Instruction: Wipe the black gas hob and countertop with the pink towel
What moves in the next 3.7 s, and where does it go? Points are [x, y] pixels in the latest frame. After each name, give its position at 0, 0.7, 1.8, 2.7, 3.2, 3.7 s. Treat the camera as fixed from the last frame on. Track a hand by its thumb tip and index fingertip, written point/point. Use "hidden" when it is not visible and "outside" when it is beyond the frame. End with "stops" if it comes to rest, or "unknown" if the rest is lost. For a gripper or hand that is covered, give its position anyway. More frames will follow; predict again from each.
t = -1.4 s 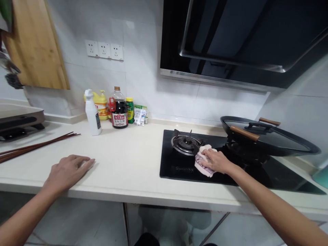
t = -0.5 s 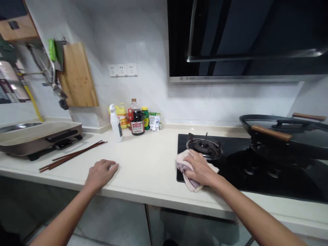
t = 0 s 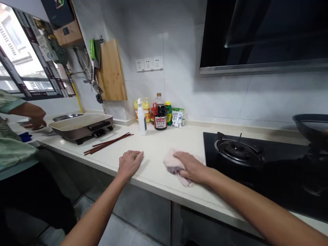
pink towel: [179, 167] [145, 175] outside outside hidden hidden
left hand: [142, 153]/[141, 155] [137, 148]/[138, 152] [169, 160]/[167, 159] [202, 178]/[199, 172] [209, 180]/[204, 177] [212, 182]/[206, 179]
right hand: [179, 173]/[172, 159] [139, 194]/[133, 183] outside outside unknown

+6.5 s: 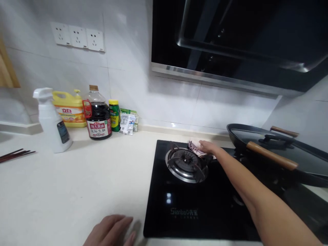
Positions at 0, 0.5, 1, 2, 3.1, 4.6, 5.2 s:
pink towel: [198, 148] [216, 167] [213, 189] [158, 212] [173, 233] [305, 214] [254, 182]
right hand: [196, 149]/[198, 147] [214, 170]/[217, 166] [213, 193]/[212, 186] [143, 226]/[140, 202] outside/[149, 218] [303, 209]/[306, 202] [248, 178]/[244, 175]

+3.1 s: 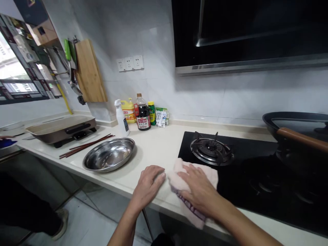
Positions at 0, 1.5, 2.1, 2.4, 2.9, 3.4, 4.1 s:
pink towel: [193, 189] outside [300, 177] [278, 166] [248, 159] [222, 180] [180, 196]
right hand: [179, 195]/[176, 177] outside [290, 171]/[286, 168] [274, 166]/[276, 165] [245, 165]/[239, 158] [230, 197]/[216, 184] [165, 208]/[168, 193]

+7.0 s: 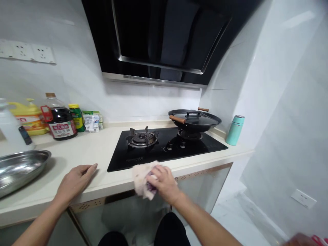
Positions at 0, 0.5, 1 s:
pink towel: [147, 179] [221, 160] [183, 169]
right hand: [152, 182]/[146, 178] [223, 164]/[223, 153] [182, 172]/[179, 161]

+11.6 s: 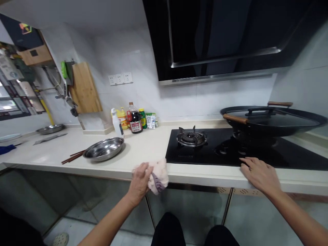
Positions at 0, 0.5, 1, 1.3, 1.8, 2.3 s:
pink towel: [156, 176] [169, 176] [212, 177] [215, 178] [177, 155] [201, 161]
left hand: [150, 181]/[153, 168] [167, 186]/[170, 168] [225, 195]/[220, 171] [219, 189]/[221, 175] [177, 152]/[176, 142] [209, 160]/[209, 153]

